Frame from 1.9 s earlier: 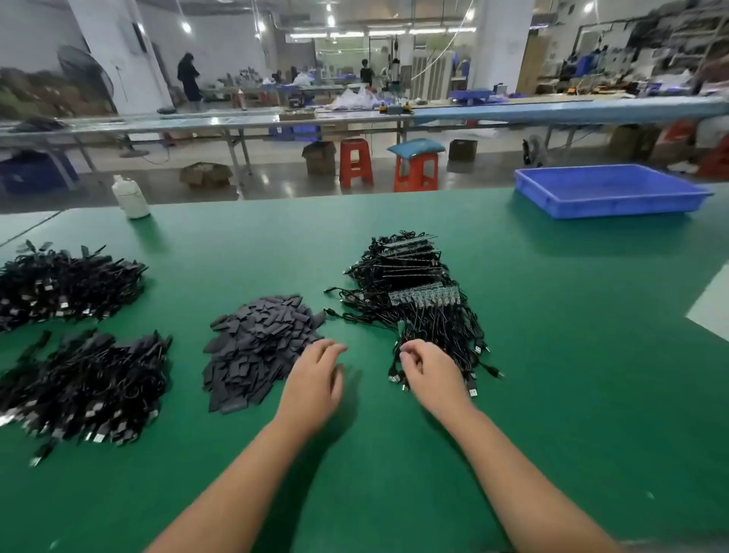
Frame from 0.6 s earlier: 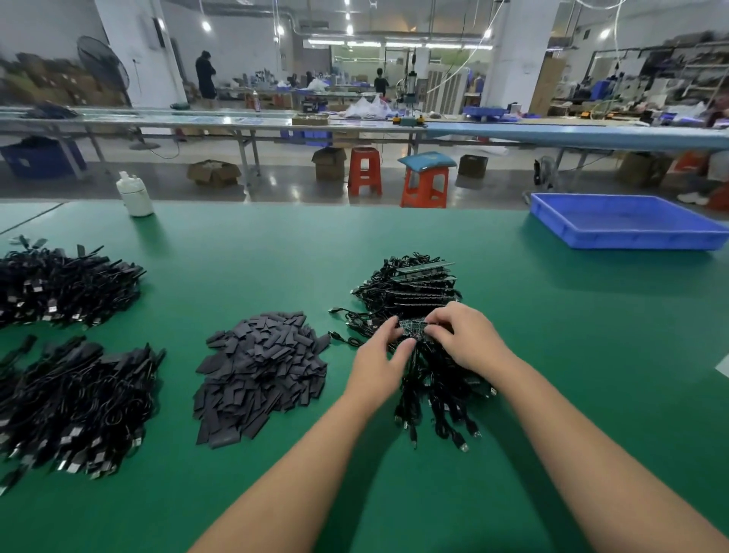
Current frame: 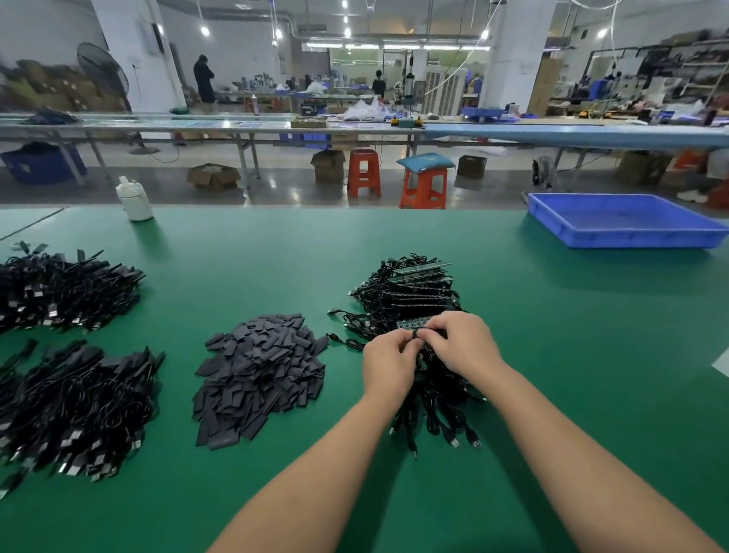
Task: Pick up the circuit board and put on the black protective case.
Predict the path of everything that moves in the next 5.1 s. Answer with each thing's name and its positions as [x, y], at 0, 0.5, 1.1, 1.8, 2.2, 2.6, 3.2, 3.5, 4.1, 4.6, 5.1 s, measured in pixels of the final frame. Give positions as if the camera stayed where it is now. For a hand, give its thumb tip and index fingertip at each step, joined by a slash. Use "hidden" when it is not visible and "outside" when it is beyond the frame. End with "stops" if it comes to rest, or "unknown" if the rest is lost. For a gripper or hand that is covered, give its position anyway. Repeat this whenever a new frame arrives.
circuit board strip with black cables: [424, 331] [425, 327] [457, 331] stops
black USB cable with circuit board: [401, 393] [363, 383] [374, 442] [390, 450] [394, 454] [396, 456] [400, 456] [402, 455] [404, 455] [403, 458] [405, 464]
black protective case: hidden hidden hidden hidden [310, 391] [332, 408] [334, 403] [335, 404] [335, 408] [347, 411] [350, 418]
left hand: [418, 339]/[414, 357] [385, 333]/[386, 331] [332, 373]/[326, 390] [263, 395]/[261, 398] [306, 390]/[317, 389] [339, 410]/[336, 393] [335, 410]/[335, 400] [339, 410]/[337, 394] [341, 413]/[341, 398] [351, 413]/[354, 412] [354, 420]/[361, 407]
right hand: [420, 325]/[419, 331] [443, 319]/[444, 300] [342, 387]/[333, 389] [359, 407]/[352, 400] [361, 412]/[352, 405] [360, 413]/[349, 408] [365, 411]/[355, 407] [366, 414]/[355, 409] [364, 416]/[355, 410] [361, 418]/[353, 412] [358, 422]/[346, 413]

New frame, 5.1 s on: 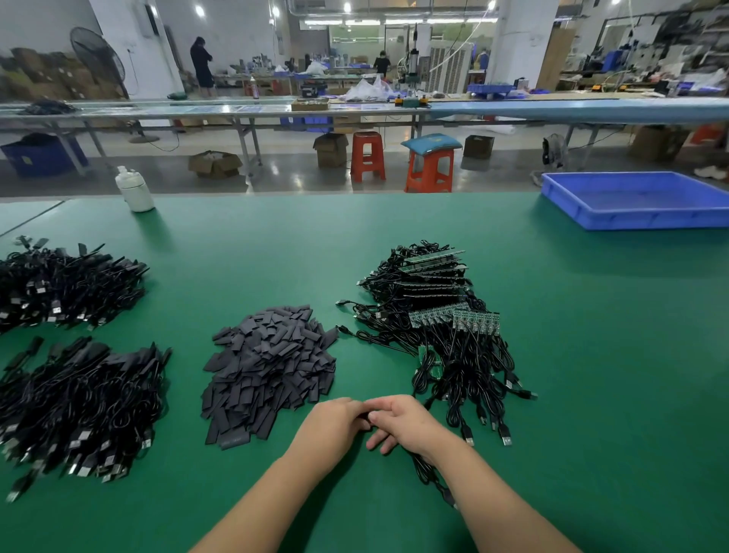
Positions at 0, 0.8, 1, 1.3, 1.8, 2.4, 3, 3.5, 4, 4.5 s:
circuit board strip with black cables: [475, 324] [475, 324] [475, 324] [475, 324] [465, 331] [412, 349] [413, 356] [409, 357] [421, 324] [425, 340]
black USB cable with circuit board: [424, 465] [393, 436] [359, 427] [209, 400] [160, 387] [167, 386] stops
black protective case: [364, 416] [384, 364] [361, 350] [220, 320] [179, 358] stops
black USB cable with circuit board: hidden hidden hidden hidden hidden hidden [386, 427] [385, 430] [372, 419] [397, 447]
left hand: [367, 416]/[374, 403] [377, 420]/[376, 402] [366, 417]/[364, 399] [217, 370]/[211, 360] [166, 378]/[152, 371] [403, 353]/[401, 360] [402, 356]/[397, 374] [397, 354]/[397, 376] [376, 360]/[359, 374] [329, 381]/[330, 396]
right hand: [372, 418]/[359, 408] [379, 380]/[370, 376] [358, 366]/[352, 360] [423, 329]/[427, 305] [459, 341]/[464, 317] [403, 339]/[397, 332] [407, 341]/[401, 348] [402, 341]/[400, 351] [408, 327]/[412, 295] [351, 392]/[348, 400]

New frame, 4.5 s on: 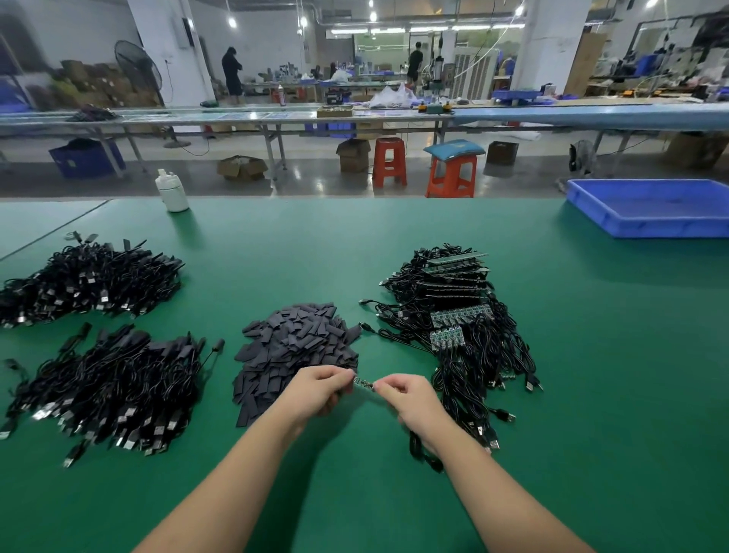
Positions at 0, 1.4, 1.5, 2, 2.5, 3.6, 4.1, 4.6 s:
black USB cable with circuit board: [417, 439] [430, 455] [431, 454] [431, 454] [431, 453] [432, 459] stops
black protective case: hidden [359, 402] [358, 402] [356, 405] [356, 404] [372, 412] [373, 416] [380, 415]
left hand: [353, 373]/[354, 387] [359, 401]/[359, 389] [360, 402]/[358, 389] [353, 407]/[358, 397] [356, 410]/[360, 395] [372, 417]/[378, 412] [375, 413]/[378, 407] [379, 416]/[381, 409]
right hand: [373, 385]/[371, 392] [387, 413]/[376, 406] [387, 414]/[376, 406] [389, 413]/[377, 408] stops

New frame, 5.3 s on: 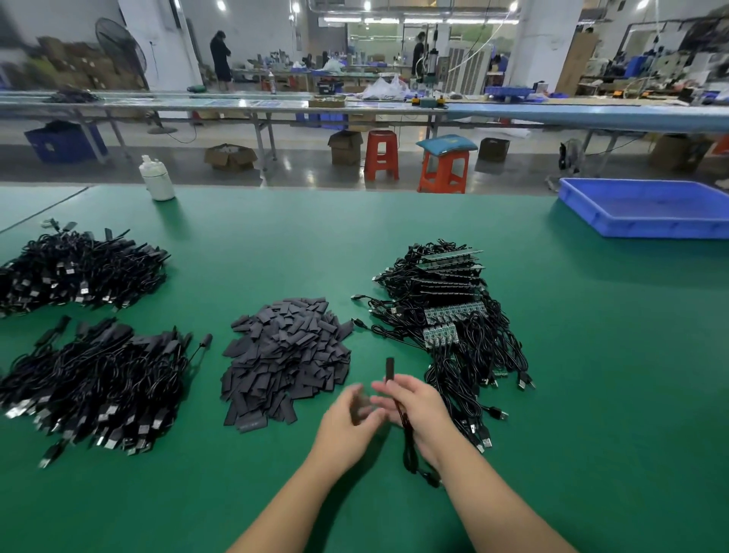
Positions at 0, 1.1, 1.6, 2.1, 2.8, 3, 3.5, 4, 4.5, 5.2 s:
circuit board strip with black cables: [441, 336] [436, 332] [412, 339] [419, 340] [445, 315] [438, 298] [476, 280] [416, 319] stops
black USB cable with circuit board: [408, 439] [184, 380] [200, 385] [200, 385] [200, 385] [200, 385] [200, 385] [200, 385] [200, 385] [175, 361]
black protective case: [390, 367] [190, 342] [198, 340] stops
black USB cable with circuit board: hidden hidden hidden [414, 388] [402, 361] [423, 367] [411, 362] [424, 399] [414, 449] [409, 459]
left hand: [383, 412]/[369, 384] [184, 367]/[165, 350] [400, 350]/[399, 359] [415, 341]/[411, 361] [381, 341]/[387, 354] [409, 345]/[409, 362] [406, 339]/[397, 360] [402, 345]/[396, 352] [269, 350]/[261, 325] [175, 372]/[172, 351]
right hand: [383, 385]/[383, 379] [449, 335]/[448, 324] [424, 338]/[422, 330] [414, 336]/[414, 338] [450, 298]/[448, 308] [439, 275]/[438, 285] [478, 253]/[475, 258] [427, 280]/[419, 288] [389, 381]/[379, 395] [375, 403]/[366, 396]

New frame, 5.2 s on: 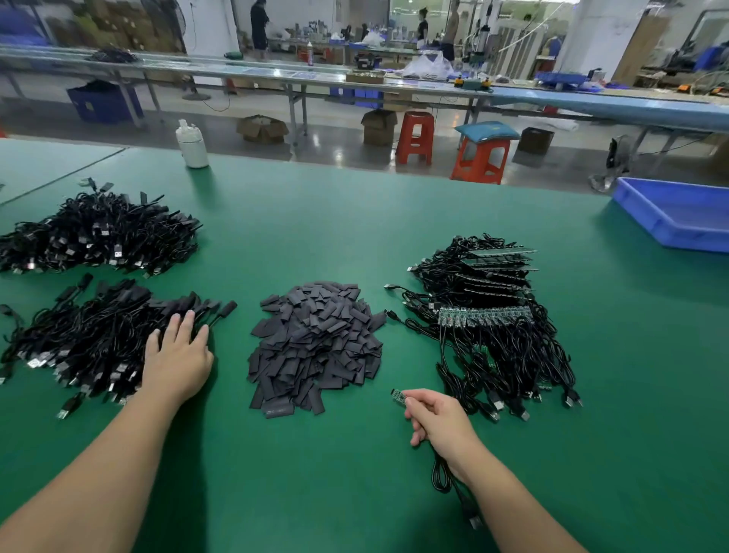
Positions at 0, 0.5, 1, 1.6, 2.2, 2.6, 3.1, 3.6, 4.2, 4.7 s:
black protective case: hidden hidden [313, 361] [373, 408] [378, 407] [378, 405] [377, 404] [377, 408] [375, 407] [384, 411]
left hand: [203, 347]/[201, 324] [259, 359]/[245, 360] [306, 364]/[310, 354] [370, 412]/[374, 400] [375, 410]/[382, 396] [380, 408]/[383, 394] [376, 407]/[379, 393] [376, 408]/[383, 400] [375, 408]/[376, 397] [381, 411]/[383, 405]
right hand: [407, 403]/[399, 395] [400, 403]/[392, 399] stops

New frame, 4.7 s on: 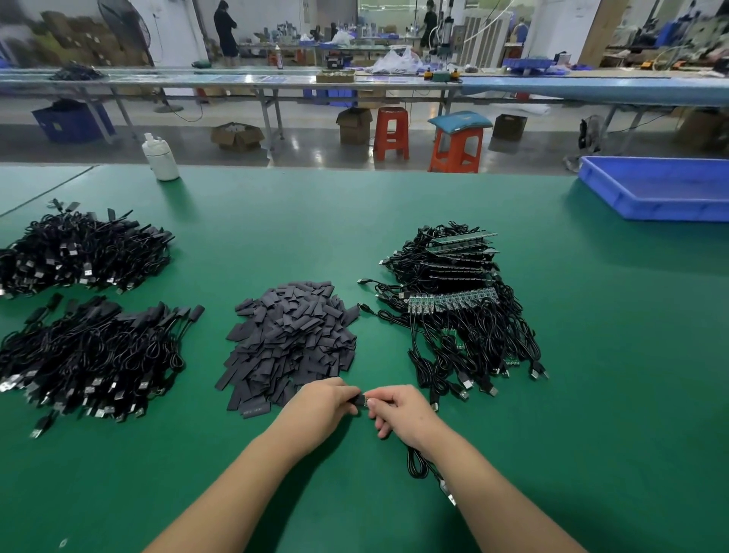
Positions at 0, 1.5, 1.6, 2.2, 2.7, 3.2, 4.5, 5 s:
circuit board strip with black cables: [425, 306] [425, 306] [425, 306] [425, 306] [425, 306] [425, 306] [400, 316] [413, 321]
black USB cable with circuit board: [416, 457] [412, 452] [411, 449] [406, 446] [401, 437] [330, 400] [179, 368] [179, 368]
black protective case: [358, 400] [371, 399] [370, 395] [373, 392] [373, 363] [345, 313] [207, 331] [207, 331]
left hand: [354, 400]/[357, 395] [359, 403]/[367, 387] [361, 399]/[365, 387] [361, 397]/[368, 387] [363, 376]/[354, 350] [344, 374]/[340, 365] [334, 317]/[337, 308] [403, 330]/[396, 336]
right hand: [372, 401]/[364, 393] [377, 400]/[361, 393] [377, 397]/[368, 389] [379, 393]/[367, 394] [380, 376]/[373, 376] [381, 338]/[391, 330] [411, 325]/[409, 342] [408, 320]/[407, 325]

